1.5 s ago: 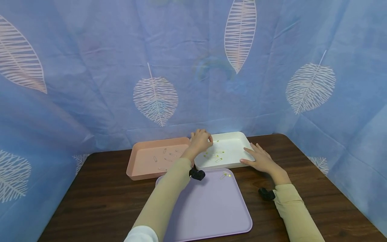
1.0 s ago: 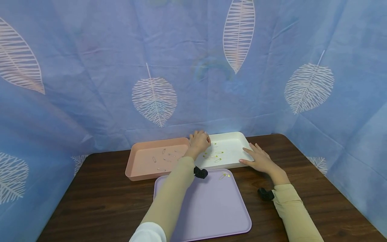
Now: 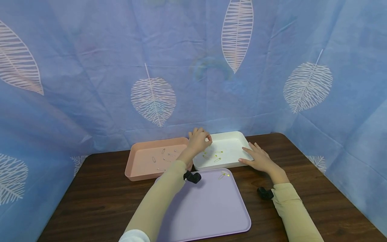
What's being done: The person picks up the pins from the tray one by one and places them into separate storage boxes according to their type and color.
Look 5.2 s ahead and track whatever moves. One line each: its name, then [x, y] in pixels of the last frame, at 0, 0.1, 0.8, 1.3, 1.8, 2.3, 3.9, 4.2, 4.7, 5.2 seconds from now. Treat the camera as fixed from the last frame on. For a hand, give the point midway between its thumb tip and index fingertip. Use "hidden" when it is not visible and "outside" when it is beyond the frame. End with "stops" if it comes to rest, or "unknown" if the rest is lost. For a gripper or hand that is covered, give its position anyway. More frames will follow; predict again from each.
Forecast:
gold safety pin: [221, 176] [221, 176] [221, 176] [221, 176] [221, 176] [222, 176] [223, 173] [224, 165] [222, 151] [221, 145]
left hand: [216, 142] [215, 142] [216, 150] [222, 162] [225, 170] [225, 175] [223, 173] [224, 165] [222, 153] [221, 147]

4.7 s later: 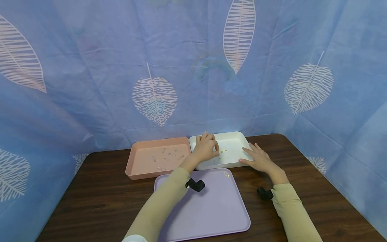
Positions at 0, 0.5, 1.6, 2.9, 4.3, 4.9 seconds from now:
left hand: [222, 152] [221, 147] [223, 144] [229, 162] [227, 172] [226, 175]

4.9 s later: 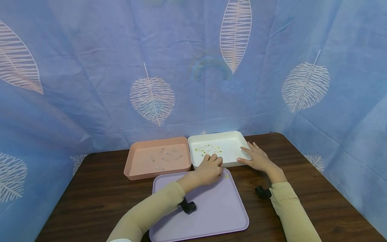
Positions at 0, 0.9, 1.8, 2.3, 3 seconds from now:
gold safety pin: [226, 176] [223, 177] [223, 170] [223, 158] [226, 148]
left hand: [224, 174] [225, 178] [225, 171] [225, 161] [227, 151]

